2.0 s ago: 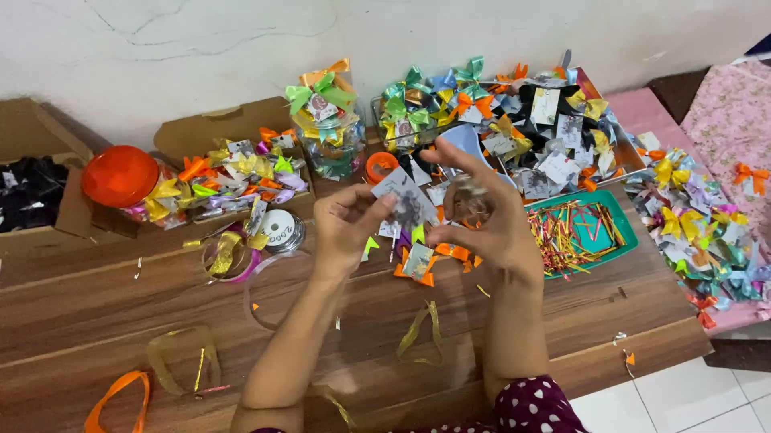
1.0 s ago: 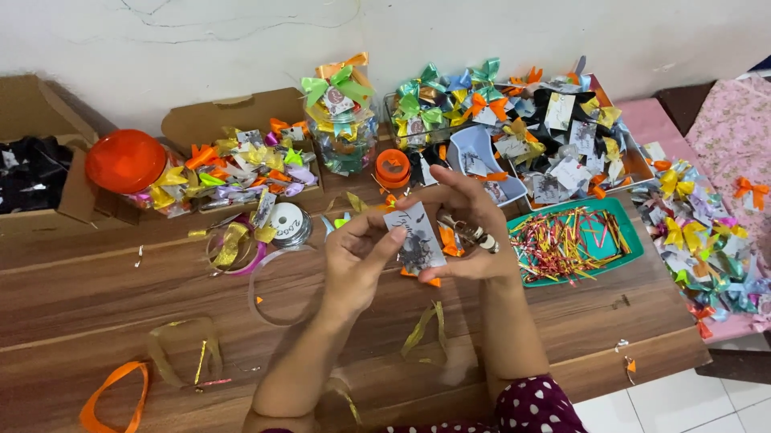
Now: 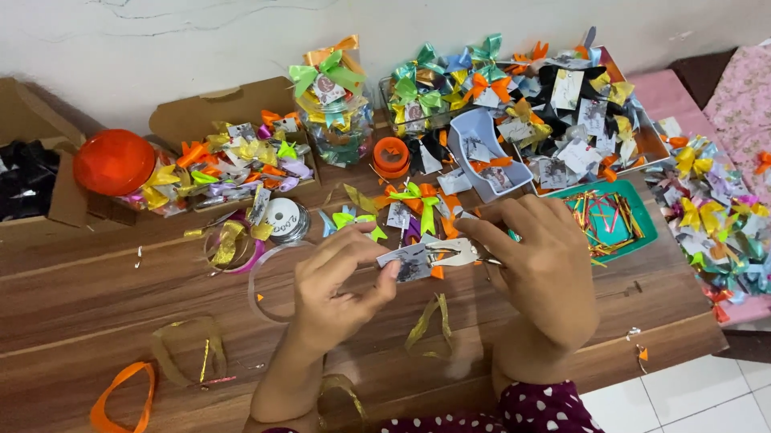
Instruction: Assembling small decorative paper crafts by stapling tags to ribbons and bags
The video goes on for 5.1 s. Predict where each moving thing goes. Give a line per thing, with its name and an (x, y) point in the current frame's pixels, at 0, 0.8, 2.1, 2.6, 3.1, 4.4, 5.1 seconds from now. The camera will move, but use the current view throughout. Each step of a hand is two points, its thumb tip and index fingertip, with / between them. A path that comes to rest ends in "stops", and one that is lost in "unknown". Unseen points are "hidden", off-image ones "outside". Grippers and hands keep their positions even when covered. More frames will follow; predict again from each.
printed paper tag: (407, 262) (420, 256) (416, 277) (414, 270) (420, 265) (390, 258) (373, 253)
metal hole punch pliers: (461, 253) (462, 246) (469, 268) (466, 271) (464, 268) (428, 254) (421, 239)
left hand: (398, 265)/(392, 263) (413, 260)/(405, 258) (409, 297)/(405, 278) (410, 274)/(403, 275) (415, 270)/(407, 269) (381, 267)/(378, 267) (365, 249)/(362, 249)
right hand: (490, 228)/(463, 222) (494, 230)/(468, 220) (493, 236)/(471, 233) (485, 240)/(462, 242) (493, 238)/(461, 242) (449, 239)/(440, 230) (440, 230)/(443, 229)

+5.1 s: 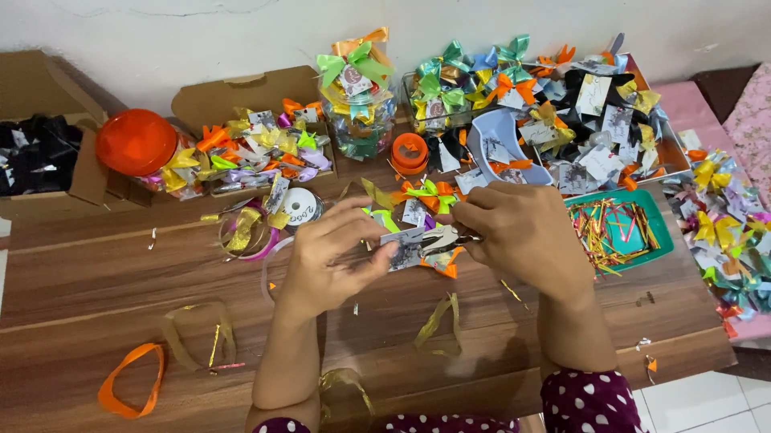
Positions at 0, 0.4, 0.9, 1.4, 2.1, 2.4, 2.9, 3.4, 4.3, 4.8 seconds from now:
printed paper tag: (402, 249) (401, 248) (400, 248) (399, 249) (405, 260) (392, 260) (387, 240) (385, 220) (379, 223) (376, 201)
metal hole punch pliers: (446, 238) (440, 238) (439, 240) (435, 240) (443, 262) (442, 263) (432, 232) (432, 206) (462, 206) (468, 162)
left hand: (395, 244)/(391, 244) (392, 241)/(389, 240) (390, 244)/(384, 239) (388, 243)/(381, 240) (415, 300)/(394, 234) (424, 273)/(410, 247) (417, 246)/(400, 234) (394, 229)/(392, 219) (384, 226)/(387, 217) (377, 203)/(379, 205)
right hand: (466, 230)/(469, 229) (469, 236)/(470, 228) (468, 239)/(471, 229) (466, 235)/(473, 231) (448, 211)/(470, 235) (448, 198)/(468, 222) (431, 177)/(449, 200) (438, 168)/(448, 184) (411, 233)/(411, 214) (437, 187)/(434, 172)

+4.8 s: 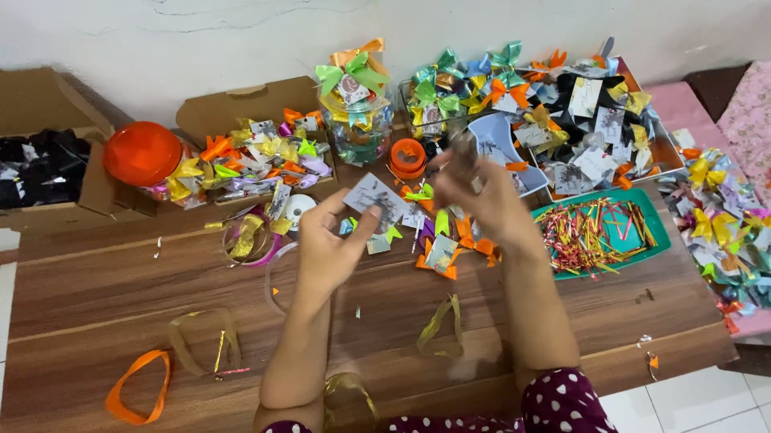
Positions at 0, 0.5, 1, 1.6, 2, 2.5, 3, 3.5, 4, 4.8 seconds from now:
printed paper tag: (376, 202) (364, 198) (356, 198) (353, 199) (362, 198) (401, 200) (518, 129) hidden hidden hidden
metal hole punch pliers: (460, 160) (503, 144) (483, 158) (461, 174) stops
gold bow with tag: (540, 127) (540, 127) (540, 127) (540, 127) (540, 127) (540, 127) (540, 127) (515, 168) (547, 130) (581, 107)
left hand: (376, 205)/(379, 206) (365, 206)/(366, 205) (360, 202)/(363, 200) (358, 202)/(361, 204) (365, 204)/(367, 204) (405, 215)/(404, 213) (397, 218)/(395, 194) (391, 214)/(391, 197) (390, 213)/(392, 199) (371, 185)/(383, 187)
right hand: (435, 188)/(432, 174) (512, 157)/(517, 147) (472, 175)/(474, 160) (480, 191)/(485, 169) (502, 211)/(505, 190) (411, 215)/(406, 198) (520, 143)/(533, 128) (540, 158)/(532, 147) (565, 144)/(559, 133) (405, 290)/(393, 283)

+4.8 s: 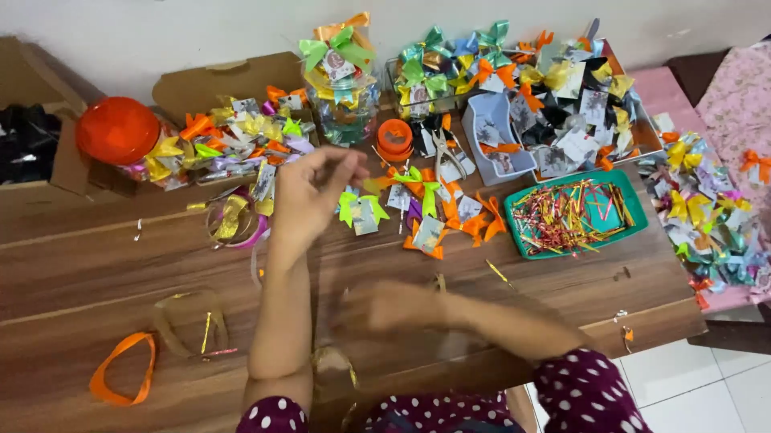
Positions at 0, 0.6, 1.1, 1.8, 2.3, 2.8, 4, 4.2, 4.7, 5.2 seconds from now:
sheer white ribbon: (257, 259) (299, 240) (304, 256) hidden hidden hidden hidden (386, 159) (390, 181) (390, 181)
orange ribbon loop: (123, 369) (123, 369) (123, 369) (123, 369) (123, 369) (123, 369) (336, 199) (334, 218) (331, 222) (343, 212)
sheer gold ribbon loop: (190, 322) (190, 322) (190, 322) (190, 322) (190, 328) (371, 199) hidden hidden (379, 205) (379, 205)
lime green bow with tag: (361, 212) (361, 212) (361, 212) (359, 181) (358, 207) (358, 207) (364, 195) hidden hidden hidden
left hand: (356, 158)/(368, 160) (322, 145)/(332, 147) (319, 166)/(330, 167) (286, 175)/(298, 172) (354, 190)/(361, 185) (328, 190)/(339, 186) (317, 202)/(330, 197) (310, 214)/(312, 208) (306, 168)/(300, 177) (355, 205)/(348, 195)
right hand: (391, 267)/(379, 261) (341, 272)/(342, 277) (307, 316)/(299, 296) (359, 204)/(360, 201) (273, 275)/(281, 276) (344, 246)/(352, 246) (352, 208)/(344, 197) (353, 194)/(348, 184) (416, 158)/(405, 139) (424, 161)/(424, 143)

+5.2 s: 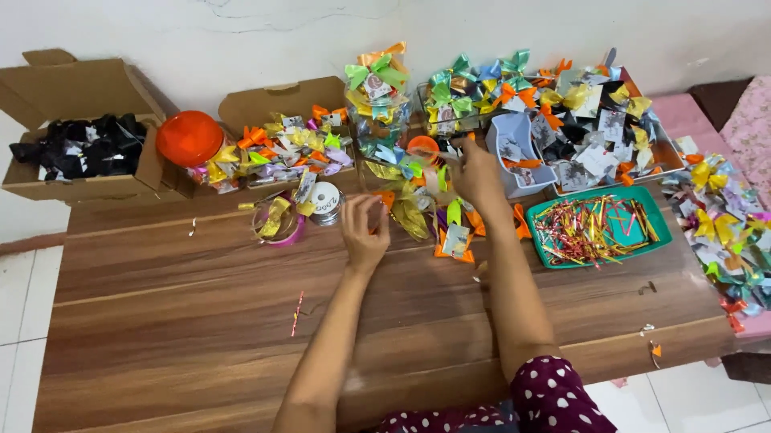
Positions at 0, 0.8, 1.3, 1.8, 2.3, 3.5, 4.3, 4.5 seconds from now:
sheer white ribbon: (429, 180) (370, 181) (378, 124) (369, 103) (393, 97) (378, 72) (370, 75) (380, 75)
orange ribbon loop: (381, 207) (371, 173) stops
left hand: (390, 204)/(384, 193) (362, 173)/(364, 162) (363, 119)/(366, 121) (348, 109)/(352, 105) (370, 120)/(354, 102) (375, 118)/(361, 106) (375, 116)/(369, 107) (378, 118)/(369, 110)
right hand: (453, 168)/(453, 153) (381, 185)/(376, 162) (387, 125)/(389, 115) (407, 99)/(406, 49) (416, 99)/(426, 45) (395, 81)/(416, 29) (393, 114)/(398, 31) (399, 106)/(406, 32)

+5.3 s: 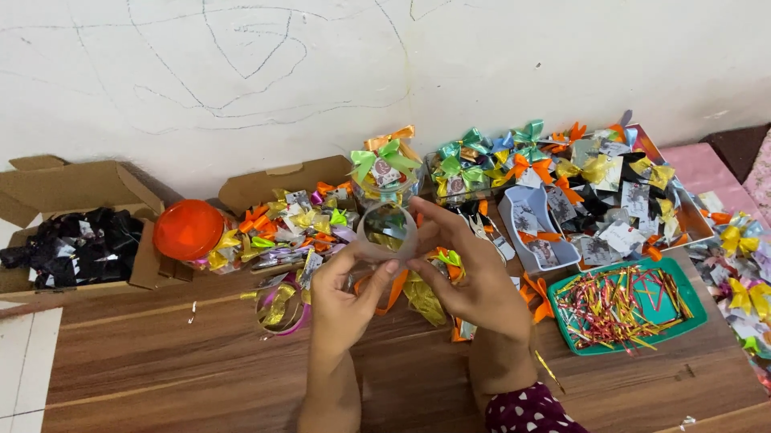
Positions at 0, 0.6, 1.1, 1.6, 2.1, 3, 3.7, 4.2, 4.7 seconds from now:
sheer white ribbon: (387, 235) (386, 263) (386, 267) (390, 269) (393, 268) (391, 260) (389, 248) (392, 249) (397, 244)
left hand: (398, 264)/(396, 255) (393, 275)/(390, 266) (394, 275)/(389, 263) (408, 287)/(396, 262) (411, 273)/(394, 247) (406, 267)/(395, 253) (400, 270)/(379, 230) (398, 262)/(390, 243) (399, 258)/(392, 245)
right hand: (412, 262)/(413, 194) (426, 258)/(400, 276) (420, 262)/(402, 273) (422, 260)/(407, 262) (418, 251)/(403, 249) (418, 252)/(410, 230) (408, 256)/(398, 243) (411, 252)/(409, 233) (414, 246)/(413, 220)

